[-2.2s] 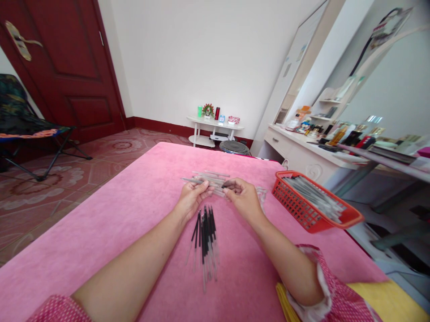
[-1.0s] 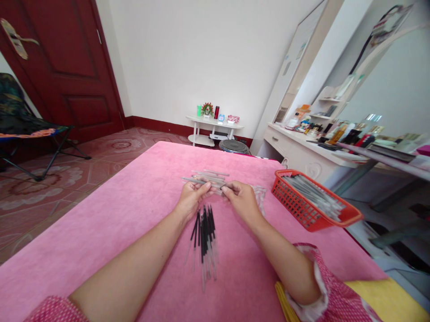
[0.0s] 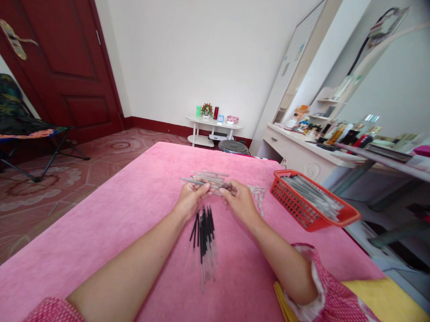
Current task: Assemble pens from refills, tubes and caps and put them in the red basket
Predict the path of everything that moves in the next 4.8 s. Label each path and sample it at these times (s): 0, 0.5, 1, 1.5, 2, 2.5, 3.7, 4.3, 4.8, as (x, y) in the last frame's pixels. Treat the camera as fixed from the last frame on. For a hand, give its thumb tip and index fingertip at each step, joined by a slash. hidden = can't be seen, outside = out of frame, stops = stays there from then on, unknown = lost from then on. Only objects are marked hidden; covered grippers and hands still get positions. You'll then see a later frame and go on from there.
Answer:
right hand: (221, 189)/(222, 192) (223, 186)/(222, 199) (219, 190)/(220, 195) (222, 188)/(221, 201) (219, 190)/(221, 201) (217, 190)/(217, 201) (216, 195)/(217, 203) stops

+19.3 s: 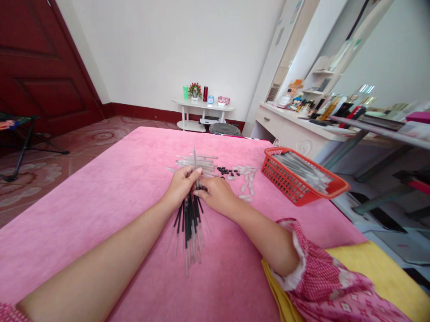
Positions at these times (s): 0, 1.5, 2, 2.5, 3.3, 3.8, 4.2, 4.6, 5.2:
translucent pen tube: (196, 169) (197, 170) (197, 170) (196, 170) (197, 170) (196, 170) (197, 169) (195, 169) (185, 164)
left hand: (203, 170)/(199, 179) (202, 170)/(199, 179) (203, 170)/(199, 179) (202, 170)/(200, 179) (202, 170)/(198, 179) (202, 170)/(199, 180) (203, 170)/(199, 179) (202, 170)/(199, 178) (192, 163)/(194, 167)
right hand: (196, 192)/(197, 190) (196, 192)/(196, 189) (196, 192)/(197, 189) (196, 192)/(197, 190) (196, 192)/(197, 189) (195, 192)/(196, 189) (195, 193)/(196, 189) (197, 192)/(196, 189) (220, 171)/(219, 172)

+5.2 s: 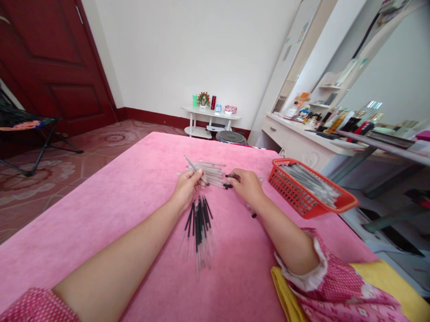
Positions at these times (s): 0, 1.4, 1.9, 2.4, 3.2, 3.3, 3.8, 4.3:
translucent pen tube: (197, 171) (204, 169) (216, 178) stops
small black pen cap: (227, 176) (235, 183) (247, 163) (241, 163) (235, 167) (235, 168) (234, 172) (231, 171)
left hand: (204, 170)/(205, 174) (205, 169)/(212, 174) (217, 180)/(224, 182) (216, 181)/(223, 182) (210, 180)/(216, 175) (208, 180)/(215, 174) (214, 181)/(220, 182) (216, 179)/(217, 186)
right hand: (229, 179)/(228, 180) (238, 188)/(233, 184) (248, 163)/(249, 161) (240, 165)/(240, 162) (232, 169)/(236, 169) (232, 170)/(235, 170) (231, 173)/(235, 172) (231, 174)/(228, 174)

